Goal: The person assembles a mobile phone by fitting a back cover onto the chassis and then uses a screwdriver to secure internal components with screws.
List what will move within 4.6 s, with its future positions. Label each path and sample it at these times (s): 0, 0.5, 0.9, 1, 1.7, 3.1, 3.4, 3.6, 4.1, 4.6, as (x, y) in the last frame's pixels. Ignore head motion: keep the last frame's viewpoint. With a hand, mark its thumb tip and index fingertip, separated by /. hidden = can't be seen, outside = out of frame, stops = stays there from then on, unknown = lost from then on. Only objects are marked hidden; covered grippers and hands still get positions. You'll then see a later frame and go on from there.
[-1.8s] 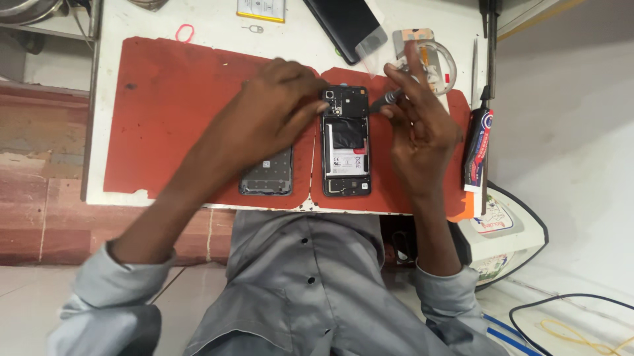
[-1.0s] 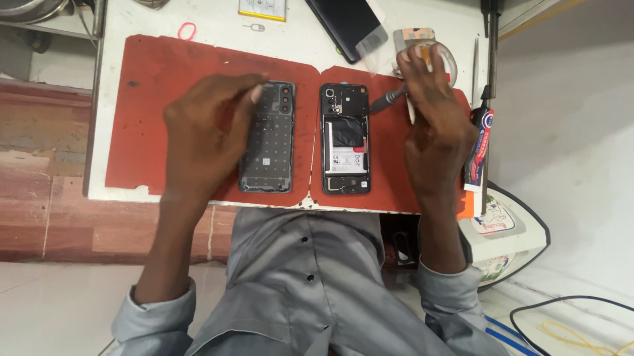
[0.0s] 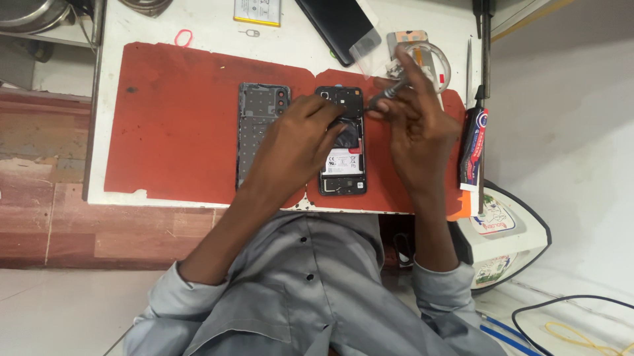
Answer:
silver precision screwdriver: (393, 90) (393, 88) (389, 90) (389, 89) (379, 92) (380, 92) (383, 91) (382, 88) (380, 89) (377, 93)
left hand: (343, 127)/(341, 111) (345, 129)/(345, 118) (341, 132)/(347, 120) (341, 132)/(347, 121) (339, 133)/(347, 120) (361, 113)/(365, 82) (379, 94)/(384, 77) (393, 101)/(383, 67) (377, 96)/(380, 76) (358, 113)/(375, 83)
right hand: (390, 92)/(404, 44) (392, 93)/(411, 54) (385, 94)/(400, 54) (384, 93)/(400, 56) (406, 94)/(378, 57) (385, 93)/(388, 58) (394, 97)/(392, 57) (392, 96)/(391, 56) (398, 106)/(388, 55) (384, 111)/(381, 58)

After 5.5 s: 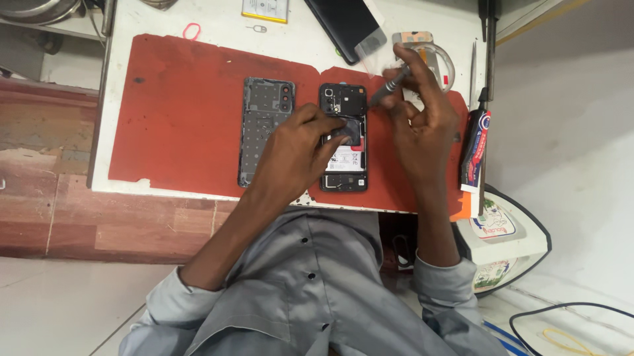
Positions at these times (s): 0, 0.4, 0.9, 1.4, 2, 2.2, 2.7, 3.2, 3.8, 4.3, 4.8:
opened phone chassis with blue edges: (344, 137) (344, 137) (344, 137) (344, 137) (344, 137) (344, 137) (344, 137) (343, 138) (352, 137) (355, 193) (346, 177)
silver precision screwdriver: (390, 86) (388, 83) (384, 84) (382, 88) (379, 91) (378, 89) (431, 84) (375, 128) hidden hidden (475, 133)
left hand: (341, 140)/(341, 125) (344, 141)/(342, 117) (343, 142)/(342, 118) (344, 140)/(341, 115) (343, 139)/(340, 115) (342, 138)/(341, 115) (342, 120)/(332, 74) (342, 127)/(331, 74) (361, 111)/(351, 66) (370, 133)/(415, 88) (351, 143)/(399, 111)
right hand: (383, 93)/(400, 45) (379, 91)/(395, 51) (377, 87)/(387, 53) (378, 92)/(381, 66) (401, 88)/(382, 53) (374, 96)/(381, 58) (423, 79)/(473, 28) (329, 197)/(363, 141) (374, 183)/(377, 146) (387, 174)/(368, 161) (465, 152)/(466, 123)

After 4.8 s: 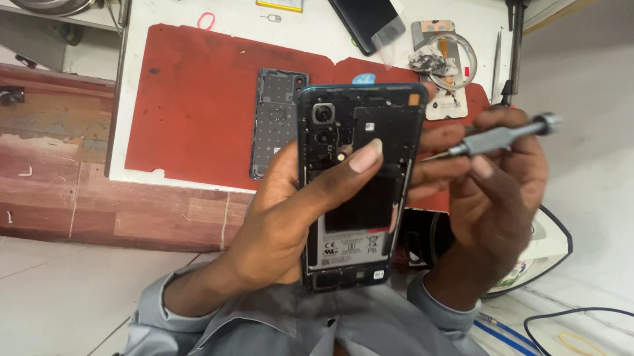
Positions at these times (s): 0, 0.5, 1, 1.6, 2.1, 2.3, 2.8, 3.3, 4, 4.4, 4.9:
opened phone chassis with blue edges: (357, 188) (356, 183) (352, 173) (349, 125) (342, 126) (344, 130) (347, 131) (374, 123) (377, 123) (371, 119) (368, 120)
silver precision screwdriver: (495, 138) (542, 162) (521, 187) (456, 130) (419, 147) (417, 150) (416, 154) (410, 144) (422, 153) stops
left hand: (364, 150)/(415, 117) (391, 171)/(419, 129) (405, 180)/(406, 152) (354, 78)/(370, 58) (360, 105)/(376, 68) (367, 116)/(380, 72) (375, 129)/(388, 94) (391, 134)/(402, 86) (381, 134)/(401, 91) (386, 128)/(405, 105) (383, 127)/(403, 95)
right hand: (484, 158)/(487, 129) (533, 178)/(529, 160) (484, 184)/(508, 166) (438, 131)/(452, 124) (401, 136)/(406, 121) (393, 136)/(404, 117) (393, 139)/(403, 120) (410, 140)/(390, 155) (398, 136)/(411, 131) (400, 127)/(406, 144) (398, 129)/(404, 142)

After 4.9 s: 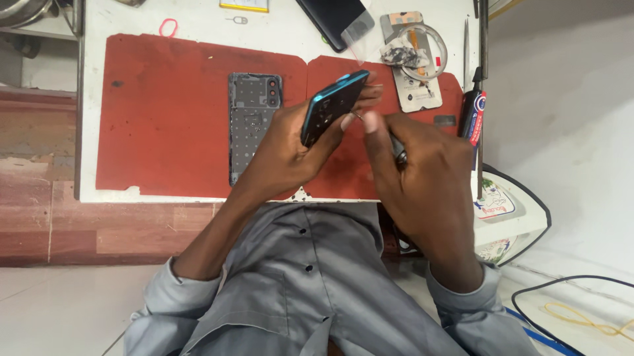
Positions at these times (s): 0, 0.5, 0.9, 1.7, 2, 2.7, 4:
opened phone chassis with blue edges: (332, 113) (332, 112) (329, 109) (321, 105) (324, 105) (311, 111) (320, 178)
silver precision screwdriver: (394, 144) (383, 140) (381, 137) (371, 126) (369, 113) (380, 114) hidden
left hand: (352, 119)/(368, 87) (348, 118)/(360, 90) (345, 118)/(359, 87) (340, 110)/(350, 77) (341, 109)/(356, 81) (332, 103)/(342, 81) (364, 166)/(392, 120)
right hand: (367, 121)/(375, 133) (349, 136)/(368, 104) (355, 123)/(375, 125) (348, 121)/(362, 104) (367, 108)/(382, 137) (348, 104)/(368, 113) (346, 90)/(353, 75)

